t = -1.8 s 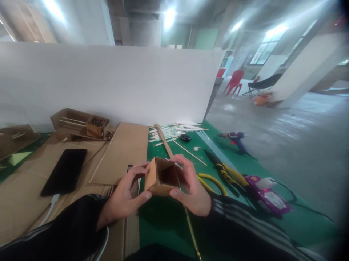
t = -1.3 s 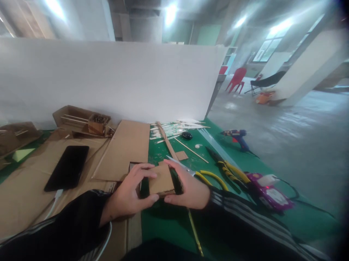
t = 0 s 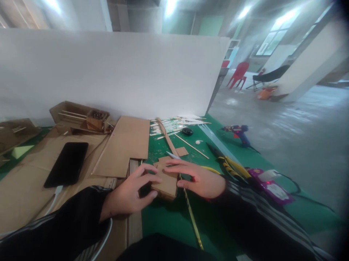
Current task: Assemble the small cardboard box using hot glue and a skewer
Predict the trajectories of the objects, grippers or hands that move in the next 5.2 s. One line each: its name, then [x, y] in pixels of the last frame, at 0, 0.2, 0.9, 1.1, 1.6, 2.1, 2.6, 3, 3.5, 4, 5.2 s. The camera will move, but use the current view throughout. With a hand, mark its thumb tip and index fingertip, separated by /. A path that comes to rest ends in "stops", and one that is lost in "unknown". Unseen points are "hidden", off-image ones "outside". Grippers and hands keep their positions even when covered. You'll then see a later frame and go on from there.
small cardboard box: [165, 181] [165, 181] [158, 179] [158, 179] [160, 182] [165, 179] stops
left hand: [154, 191]/[162, 182] [154, 191]/[161, 181] [152, 185]/[153, 179] [152, 184]/[154, 175] [156, 193]/[154, 178] [157, 194]/[158, 170] [157, 192]/[162, 168] [158, 196]/[163, 171] [157, 196]/[163, 171] [158, 195]/[163, 171] [159, 193]/[162, 172]
right hand: [176, 183]/[164, 170] [177, 186]/[166, 171] [166, 198]/[164, 161] [163, 200]/[163, 165] [167, 199]/[165, 158] [169, 198]/[168, 162] [169, 197]/[166, 163] [172, 199]/[167, 164] [171, 200]/[166, 165] [171, 199]/[166, 166] [169, 199]/[165, 163]

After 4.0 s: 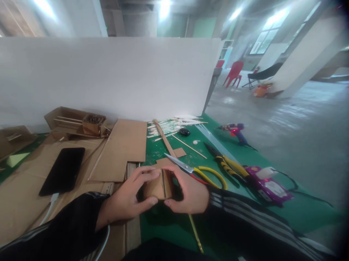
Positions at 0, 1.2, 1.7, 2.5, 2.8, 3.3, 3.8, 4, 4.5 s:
left hand: [153, 198]/[157, 174] [154, 196]/[157, 175] [154, 197]/[157, 176] [152, 191]/[158, 174] [152, 192]/[158, 175] [152, 193]/[156, 175] [152, 194]/[157, 174] [152, 195]/[157, 173] [154, 197]/[157, 174]

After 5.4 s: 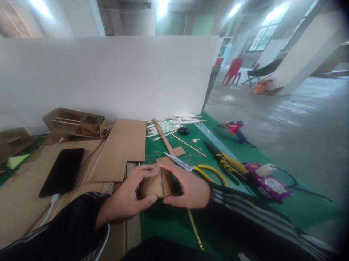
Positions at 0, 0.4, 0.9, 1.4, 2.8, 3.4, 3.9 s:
left hand: [153, 196]/[156, 173] [152, 195]/[156, 171] [153, 198]/[156, 175] [153, 199]/[154, 177] [154, 198]/[155, 175] [156, 196]/[155, 177] [154, 192]/[154, 185]

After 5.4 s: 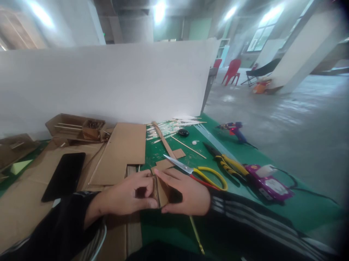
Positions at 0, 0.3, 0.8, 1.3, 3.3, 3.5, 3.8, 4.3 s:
small cardboard box: [161, 191] [161, 192] [162, 191] [161, 192] [158, 196] [159, 196] [159, 195] [156, 196]
blue hot glue gun: [234, 128] [234, 128] [234, 128] [234, 128] hidden [225, 211] [204, 200] [195, 188]
left hand: [157, 203]/[144, 198] [157, 205]/[144, 199] [158, 202]/[144, 198] [157, 203]/[144, 200] [155, 210]/[143, 206] [158, 210]/[147, 208] [151, 204]/[147, 204] [152, 203]/[148, 172]

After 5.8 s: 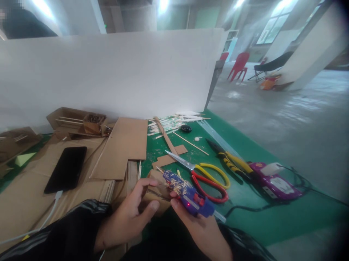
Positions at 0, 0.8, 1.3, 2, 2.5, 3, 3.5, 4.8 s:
small cardboard box: [156, 193] [156, 193] [155, 195] [155, 196] [155, 196] [152, 200] [149, 187] [149, 214]
blue hot glue gun: [188, 194] [186, 196] [185, 197] [187, 199] [188, 199] [209, 190] [216, 185] [206, 183]
left hand: [155, 201]/[155, 184] [155, 202]/[154, 186] [157, 205]/[155, 186] [157, 206]/[153, 190] [155, 206]/[152, 188] [151, 207]/[154, 188] [152, 191]/[150, 170] [140, 203]/[155, 187]
right hand: [174, 199]/[173, 192] [173, 200]/[169, 184] [172, 202]/[169, 183] [173, 203]/[171, 185] [174, 200]/[170, 184] [186, 193]/[183, 186] [194, 185]/[190, 181] [187, 187]/[184, 182]

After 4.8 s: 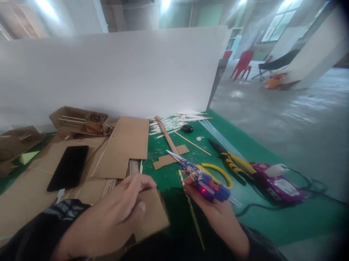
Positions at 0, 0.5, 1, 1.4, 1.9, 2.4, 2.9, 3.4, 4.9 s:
small cardboard box: [149, 214] [155, 209] [157, 214] [155, 205] [157, 204] [157, 206] stops
blue hot glue gun: [207, 184] [208, 184] [209, 184] [209, 185] [208, 185] [208, 186] [208, 187] [218, 192] [220, 248]
left hand: [141, 203]/[155, 187] [161, 215]/[157, 189] [165, 239]/[159, 204] [152, 226]/[163, 193] [157, 222]/[164, 194] [160, 221]/[165, 195] [158, 221]/[164, 198] [158, 224]/[164, 199] [154, 217]/[163, 201]
right hand: [189, 187]/[185, 183] [190, 188]/[185, 182] [190, 187]/[185, 183] [191, 188]/[185, 183] [192, 189]/[184, 187] [191, 191]/[184, 186] [191, 188]/[186, 183] [201, 194]/[201, 197] [213, 240]/[217, 233]

